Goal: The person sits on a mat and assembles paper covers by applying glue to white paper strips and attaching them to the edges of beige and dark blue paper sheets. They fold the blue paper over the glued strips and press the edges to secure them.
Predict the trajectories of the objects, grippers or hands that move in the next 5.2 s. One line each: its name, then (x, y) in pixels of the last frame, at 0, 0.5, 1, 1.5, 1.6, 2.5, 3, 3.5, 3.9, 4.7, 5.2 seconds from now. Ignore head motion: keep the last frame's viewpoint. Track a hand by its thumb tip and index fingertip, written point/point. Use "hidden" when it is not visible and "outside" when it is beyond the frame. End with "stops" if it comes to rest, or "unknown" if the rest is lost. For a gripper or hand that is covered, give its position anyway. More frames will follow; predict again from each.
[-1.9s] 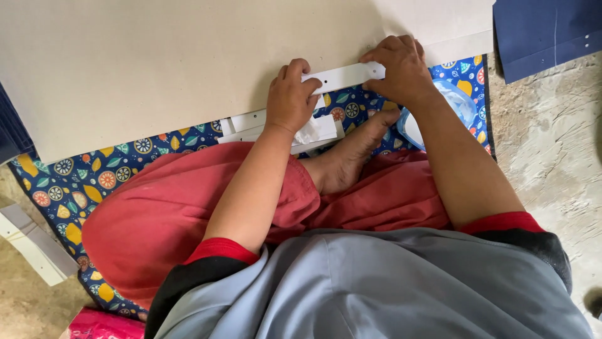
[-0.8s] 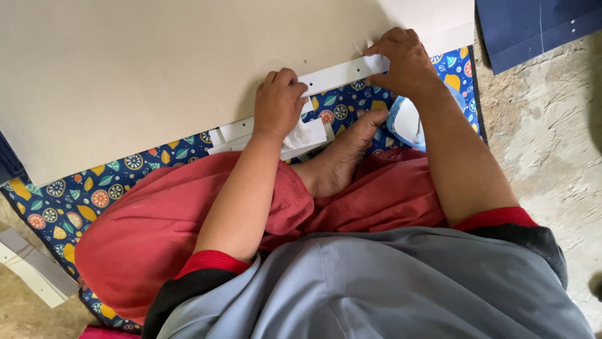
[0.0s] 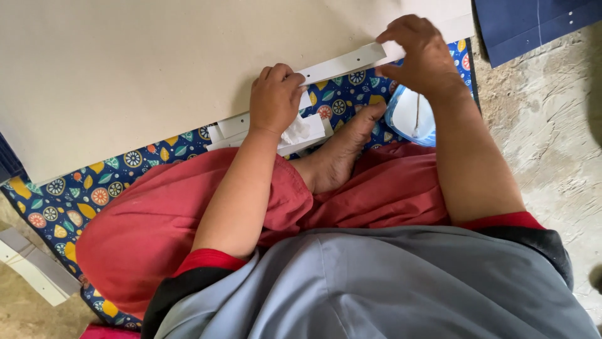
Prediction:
white paper strip with two holes: (334, 67) (337, 67) (334, 71) (332, 75) (332, 73) (334, 62) (337, 58) (336, 54) (332, 54) (338, 51) (340, 67)
right hand: (383, 70)/(382, 41) (376, 62)/(375, 54) (377, 46)/(374, 47) (377, 80)/(368, 52) (375, 80)/(365, 46) (371, 67)/(377, 27) (361, 79)/(359, 68) (366, 73)/(368, 54) (374, 60)/(374, 55) (341, 96)/(337, 90) (367, 91)/(362, 79)

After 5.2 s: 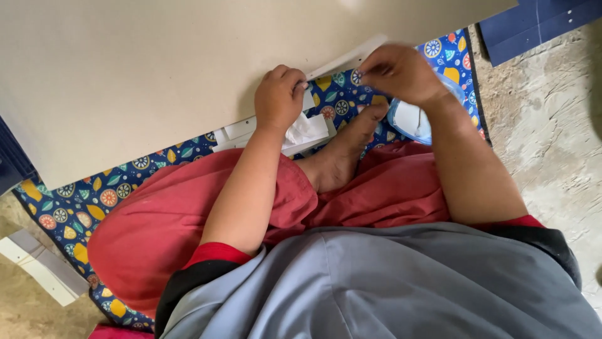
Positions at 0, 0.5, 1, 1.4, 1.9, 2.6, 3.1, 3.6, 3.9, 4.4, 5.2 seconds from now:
white paper strip with two holes: (341, 61) (338, 70) (334, 71) (333, 69) (329, 59) (328, 62) (327, 61) (327, 59) (327, 59) (328, 59) (324, 54)
large beige paper sheet: (226, 52) (227, 53) (221, 57) (221, 56) (219, 62) (215, 66) (216, 68) (212, 68) (211, 69) (213, 66) (205, 67)
left hand: (300, 87)/(304, 82) (300, 94)/(303, 87) (299, 94)/(302, 85) (300, 92)/(301, 85) (295, 85)/(295, 78) (297, 88)/(296, 79) (298, 86)/(295, 79) (297, 85)/(295, 76) stops
right hand: (368, 84)/(363, 72) (379, 73)/(374, 47) (376, 71)/(373, 49) (375, 67)/(366, 49) (369, 58)/(363, 46) (372, 59)/(364, 44) (372, 57)/(362, 44) (373, 56)/(362, 44) (374, 55)/(364, 43) (373, 56)/(363, 42) (369, 58)/(359, 38)

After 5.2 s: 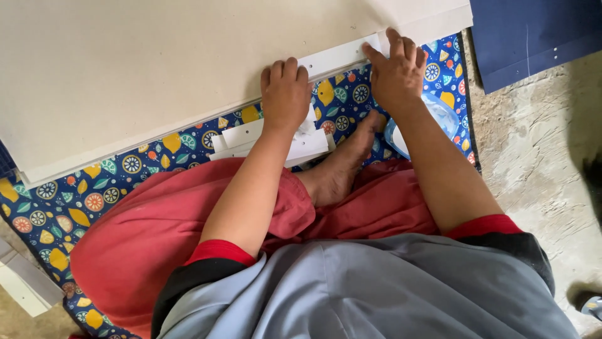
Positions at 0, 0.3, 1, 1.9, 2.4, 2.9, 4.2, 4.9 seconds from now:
white paper strip with two holes: (335, 57) (332, 52) (339, 55) (340, 44) stops
crumpled white tissue: (307, 123) (307, 123) (307, 123) (307, 123) (307, 123) (307, 123) (312, 104) (431, 139)
thin glue applicator stick: hidden hidden (415, 128) (415, 128) (419, 126) (423, 126) (433, 135) (438, 133)
left hand: (309, 84)/(302, 71) (308, 85)/(305, 60) (313, 91)/(315, 69) (309, 98)/(311, 90) (309, 98)/(310, 90) (307, 97)/(308, 89) (307, 103)/(308, 100) (421, 119)/(420, 113)
right hand: (376, 67)/(369, 47) (382, 59)/(374, 40) (432, 112)/(432, 110) (434, 116)/(424, 104) (435, 115)/(430, 108) (460, 115)/(462, 112) (446, 134)/(444, 128) (449, 139)/(450, 131)

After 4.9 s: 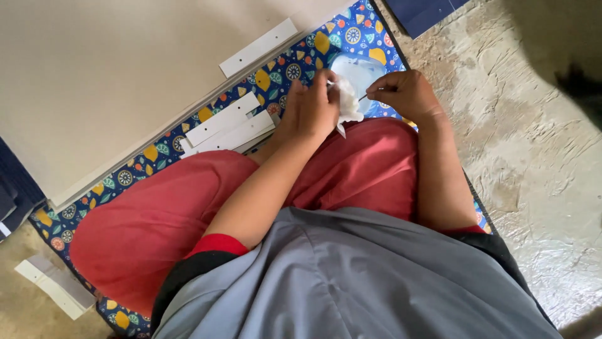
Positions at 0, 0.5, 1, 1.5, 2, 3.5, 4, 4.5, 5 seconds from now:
crumpled white tissue: (346, 102) (367, 103) (374, 103) (374, 97) (374, 102) (404, 100) (416, 90) (330, 91) (249, 130)
thin glue applicator stick: (364, 96) (372, 91) hidden hidden hidden (369, 102) (386, 98) hidden hidden
left hand: (336, 88)/(334, 84) (361, 96)/(359, 94) (360, 96)/(365, 90) (357, 87)/(365, 83) (358, 100)/(360, 94) (361, 93)/(361, 100) (370, 97)/(383, 91) (338, 83)/(337, 87) (279, 127)/(274, 121)
right hand: (374, 97)/(372, 91) (378, 96)/(370, 90) (368, 110)/(367, 91) (375, 90)/(378, 89) (376, 93)/(378, 95) (418, 84)/(424, 90) (435, 84)/(435, 83) (345, 91)/(351, 81) (281, 102)/(295, 102)

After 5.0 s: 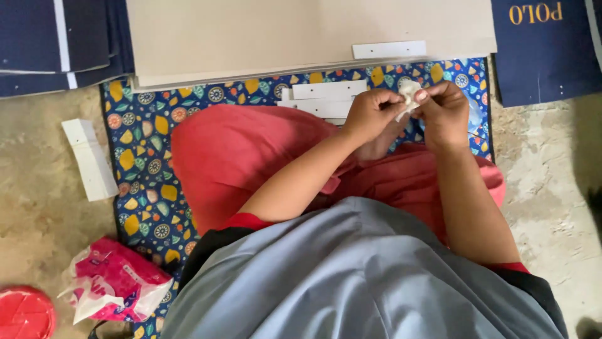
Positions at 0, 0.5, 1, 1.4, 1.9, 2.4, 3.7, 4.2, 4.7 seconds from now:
white paper strip with two holes: (389, 50) (389, 50) (389, 50) (399, 37) (406, 45) (393, 49) (398, 47) (400, 45) (411, 37)
crumpled white tissue: (408, 96) (393, 96) (406, 87) stops
left hand: (406, 110)/(402, 103) (302, 43)/(322, 67) (321, 6)/(356, 25) (367, 50)/(354, 5) (369, 69)/(387, 22) (371, 65)/(384, 24) (368, 66)/(379, 27) (366, 65)/(377, 26) (362, 61)/(369, 13)
right hand: (417, 90)/(428, 97) (402, 95)/(407, 95) (435, 53)/(429, 39) (425, 47)/(425, 25) (401, 57)/(396, 41) (426, 49)/(426, 30) (434, 47)/(435, 24) (442, 52)/(437, 20) (430, 42)/(427, 21)

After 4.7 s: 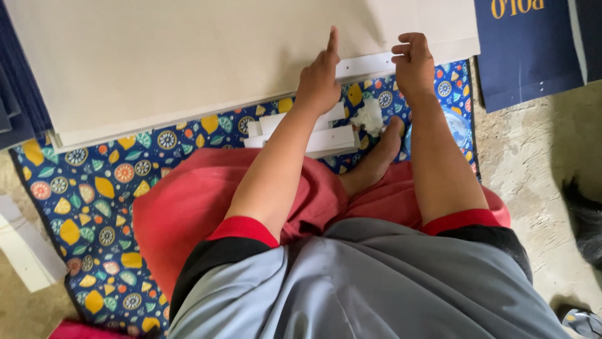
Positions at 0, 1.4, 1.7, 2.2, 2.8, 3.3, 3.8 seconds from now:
thin glue applicator stick: hidden (464, 146) (452, 140) (458, 141) (447, 149) (438, 155) (440, 158)
white paper strip with two holes: hidden (343, 121) (330, 105) (336, 116) (341, 111) (348, 117) (347, 116)
left hand: (328, 79)/(335, 30) (348, 133)/(349, 102) (339, 133)/(336, 94) (346, 138)/(340, 102) (342, 118)/(340, 90) (344, 127)/(338, 85) (345, 126)/(340, 89)
right hand: (402, 64)/(399, 41) (478, 143)/(494, 128) (459, 149)/(471, 134) (476, 148)/(469, 141) (466, 171)/(468, 166) (458, 161)/(450, 157) (454, 163)/(449, 161)

